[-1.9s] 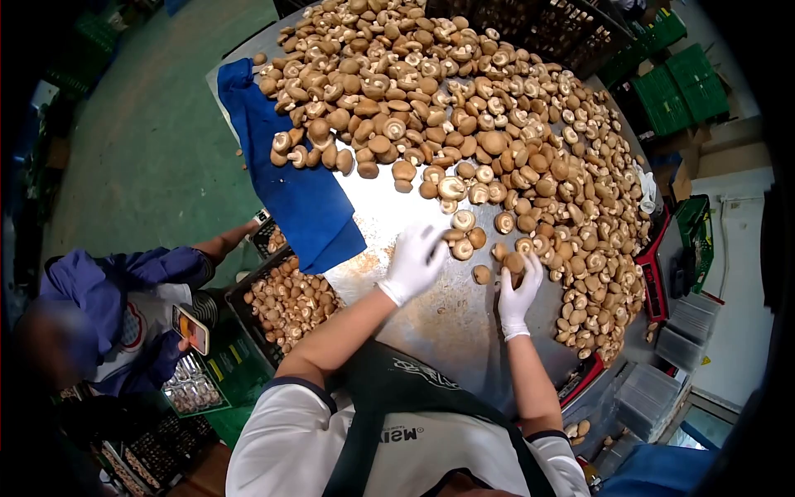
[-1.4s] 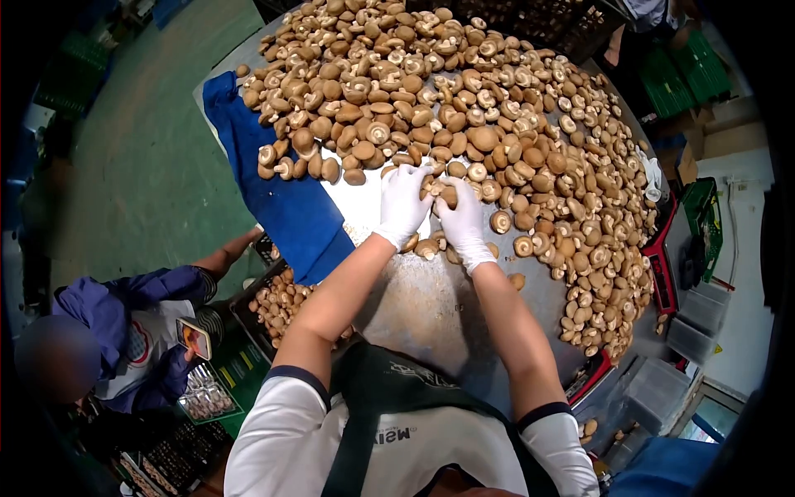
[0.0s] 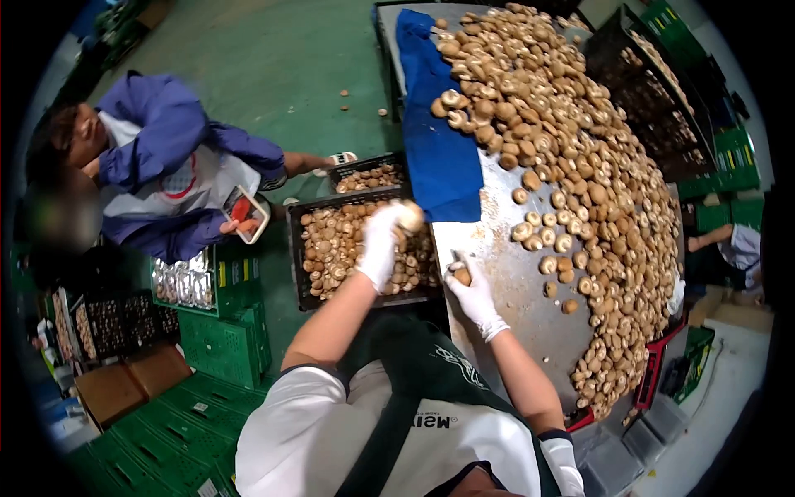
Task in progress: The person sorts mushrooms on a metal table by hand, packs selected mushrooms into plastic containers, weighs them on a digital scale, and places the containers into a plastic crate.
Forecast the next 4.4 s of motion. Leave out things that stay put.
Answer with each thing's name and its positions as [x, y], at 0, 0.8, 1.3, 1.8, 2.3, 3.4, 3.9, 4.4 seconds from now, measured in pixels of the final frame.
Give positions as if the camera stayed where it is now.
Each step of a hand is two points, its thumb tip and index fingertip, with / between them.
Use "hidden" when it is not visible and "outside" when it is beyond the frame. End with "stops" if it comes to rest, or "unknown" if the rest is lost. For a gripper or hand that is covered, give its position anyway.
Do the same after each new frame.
small handful of brown mushrooms: [406, 220] hidden [305, 299] [346, 339] [364, 334] hidden hidden hidden
handful of brown mushrooms: hidden hidden hidden hidden hidden [517, 241] [517, 264] [519, 287]
right hand: [447, 278]/[455, 254] [469, 302]/[477, 283] [464, 315]/[477, 296] [462, 300]/[472, 280] [465, 292]/[474, 272] [590, 310]/[592, 304] [543, 288]/[546, 283] [546, 286]/[543, 277]

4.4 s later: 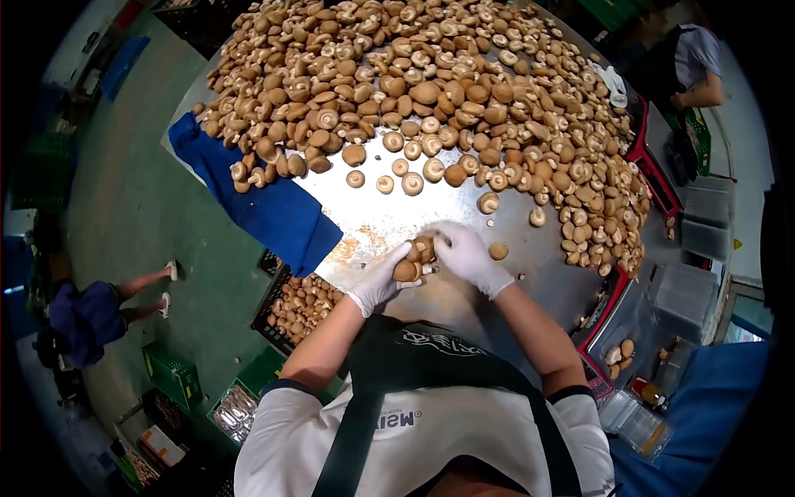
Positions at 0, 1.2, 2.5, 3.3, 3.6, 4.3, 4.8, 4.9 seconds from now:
handful of brown mushrooms: [412, 261] [370, 224] [379, 222] [398, 210] [404, 222] stops
handful of brown mushrooms: hidden hidden hidden [470, 171] [476, 207] [491, 150] [489, 170] [505, 173]
left hand: [409, 241]/[423, 248] [385, 236]/[368, 201] [387, 233]/[375, 201] [411, 223]/[393, 185] [409, 237]/[405, 200] stops
right hand: [435, 239]/[427, 230] [355, 168]/[356, 146] [518, 232]/[519, 223] [469, 159]/[474, 142] [474, 221]/[477, 198] [503, 142]/[487, 126] [485, 176]/[489, 163] [510, 156]/[501, 153]

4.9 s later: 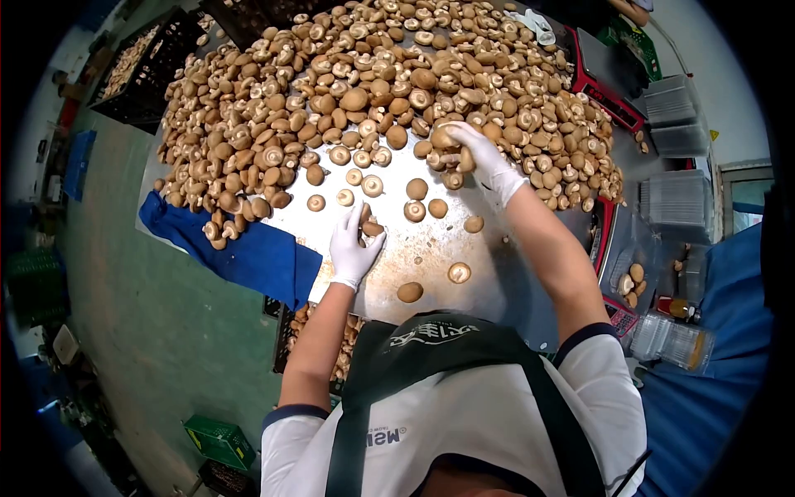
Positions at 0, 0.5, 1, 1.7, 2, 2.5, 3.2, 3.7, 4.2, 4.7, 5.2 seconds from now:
handful of brown mushrooms: [370, 224] [368, 223] [356, 216] [656, 284] hidden hidden hidden hidden hidden hidden hidden
handful of brown mushrooms: [447, 147] [419, 178] [508, 237] [659, 296] hidden hidden hidden hidden hidden hidden hidden
left hand: [381, 233]/[362, 202] [380, 234]/[359, 203] [380, 218]/[355, 194] [653, 296]/[667, 268] [638, 296]/[659, 271] [449, 312]/[430, 291] [407, 225]/[399, 203] [436, 204]/[432, 181] [398, 145]/[387, 116] [423, 190]/[416, 167] [377, 204]/[361, 174]
right hand: [445, 130]/[438, 130] [420, 183]/[417, 169] [514, 232]/[496, 203] [661, 297]/[668, 280] [665, 291]/[670, 276] [603, 293]/[608, 271] [465, 193]/[467, 179] [459, 205]/[465, 192] [474, 142]/[467, 139] [462, 165]/[452, 157] [421, 198]/[423, 181]

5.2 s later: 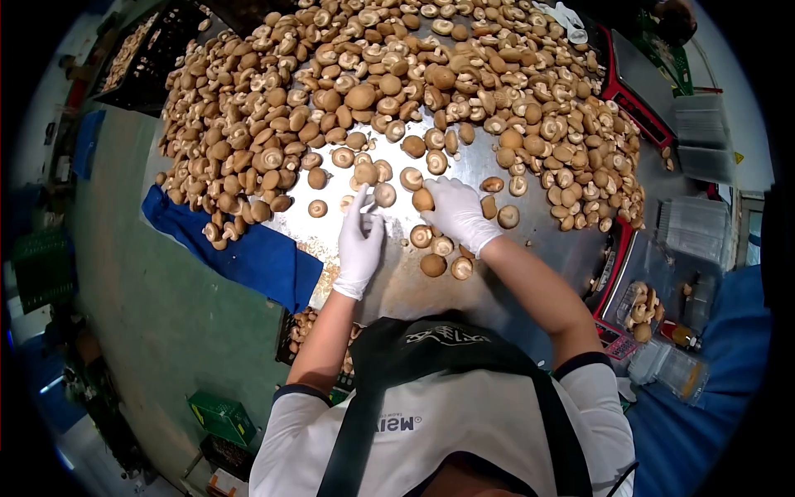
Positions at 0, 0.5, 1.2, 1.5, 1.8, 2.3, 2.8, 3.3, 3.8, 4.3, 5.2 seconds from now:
few pale-stemmed mushrooms: hidden [365, 175] [361, 97] [359, 126] [338, 192] [320, 207] hidden hidden hidden hidden hidden
large handful of brown mushrooms: [425, 199] [470, 166] [434, 187] [492, 186] [521, 141] [436, 143] [430, 159] [443, 74] [443, 158] [516, 187] [518, 201]
left hand: [379, 219]/[363, 186] [371, 178]/[361, 152] [362, 108]/[357, 83] [358, 116]/[359, 98] [321, 173]/[338, 156] [310, 189]/[324, 171] [233, 295]/[234, 296] [350, 103]/[350, 89] [395, 161]/[384, 131] [422, 152]/[421, 129] [444, 141]/[451, 133]
right hand: [429, 213]/[432, 192] [464, 157]/[446, 135] [434, 187]/[428, 181] [513, 166]/[478, 168] [550, 116]/[516, 99] [431, 124]/[423, 127] [427, 144]/[426, 144] [432, 79]/[441, 72] [436, 164]/[431, 147] [514, 175]/[507, 165] [547, 190]/[523, 180]

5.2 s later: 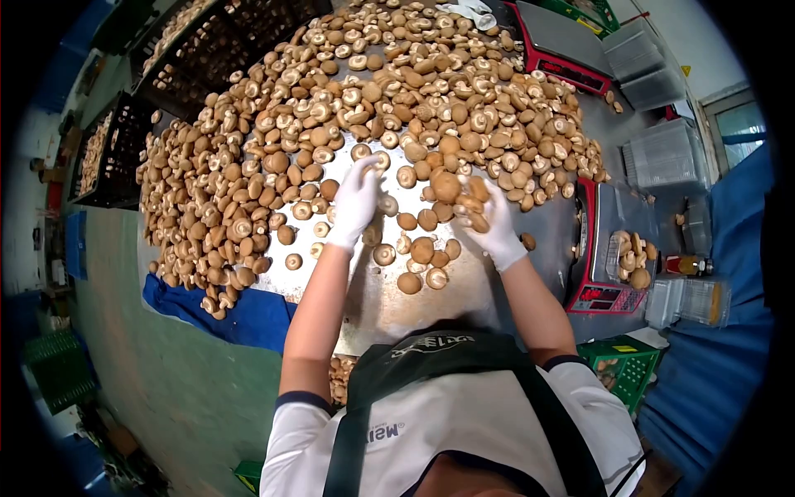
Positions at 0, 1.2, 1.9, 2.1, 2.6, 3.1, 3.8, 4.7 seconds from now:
large handful of brown mushrooms: [462, 200] [546, 255] [653, 291] [665, 287] hidden hidden hidden hidden
few brown mushrooms: [376, 168] [452, 171] [647, 263] [636, 267] [533, 298] [535, 288] hidden hidden
left hand: [374, 170]/[380, 161] [450, 188]/[449, 172] [636, 268]/[648, 261] [630, 279]/[643, 265] [539, 274]/[545, 278] [539, 294]/[538, 273] [606, 265]/[611, 242] [650, 238]/[646, 216]
right hand: [486, 180]/[462, 179] [568, 241]/[542, 240] [670, 290]/[657, 272] [672, 284]/[666, 269] [579, 300]/[573, 289] [548, 296]/[554, 276] [631, 281]/[642, 265] [668, 289]/[675, 277]

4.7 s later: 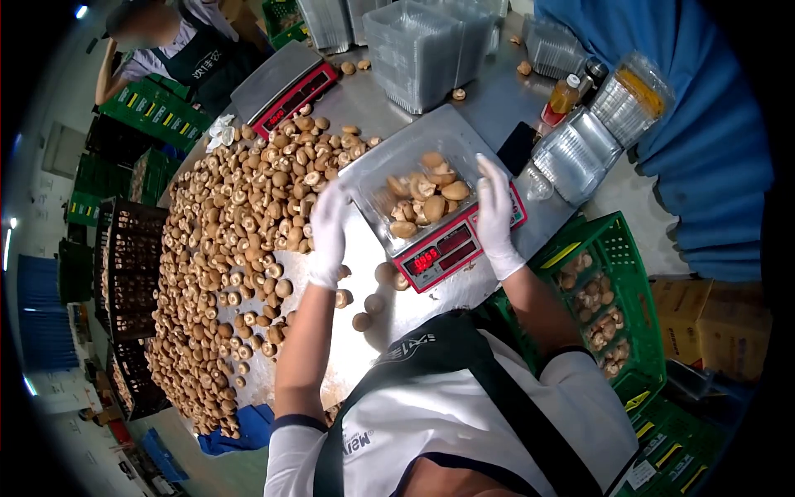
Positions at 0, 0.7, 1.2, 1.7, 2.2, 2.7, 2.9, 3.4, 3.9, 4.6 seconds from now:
clear plastic container of mushrooms: [424, 194] [424, 194] [424, 194] [424, 194] [424, 194] [424, 194] [424, 194] [421, 193] [421, 198] [568, 324]
brown mushroom: [422, 186] [420, 185] [376, 244] [374, 280] [384, 272] stops
left hand: [347, 193]/[343, 173] [347, 242]/[329, 217] [353, 253]/[365, 231] [278, 418]/[276, 413] [276, 398]/[262, 392] [306, 289]/[296, 270] [305, 224]/[310, 211] [310, 148]/[331, 141] [375, 235]/[377, 234] [474, 312]/[486, 302]
right hand: [479, 181]/[481, 157] [423, 185]/[415, 168] [369, 237]/[370, 231] [364, 279]/[355, 272] [359, 264]/[350, 245] [500, 220]/[502, 203] [536, 243]/[536, 228] [548, 223]/[542, 208] [468, 194]/[464, 188] [602, 330]/[599, 319]

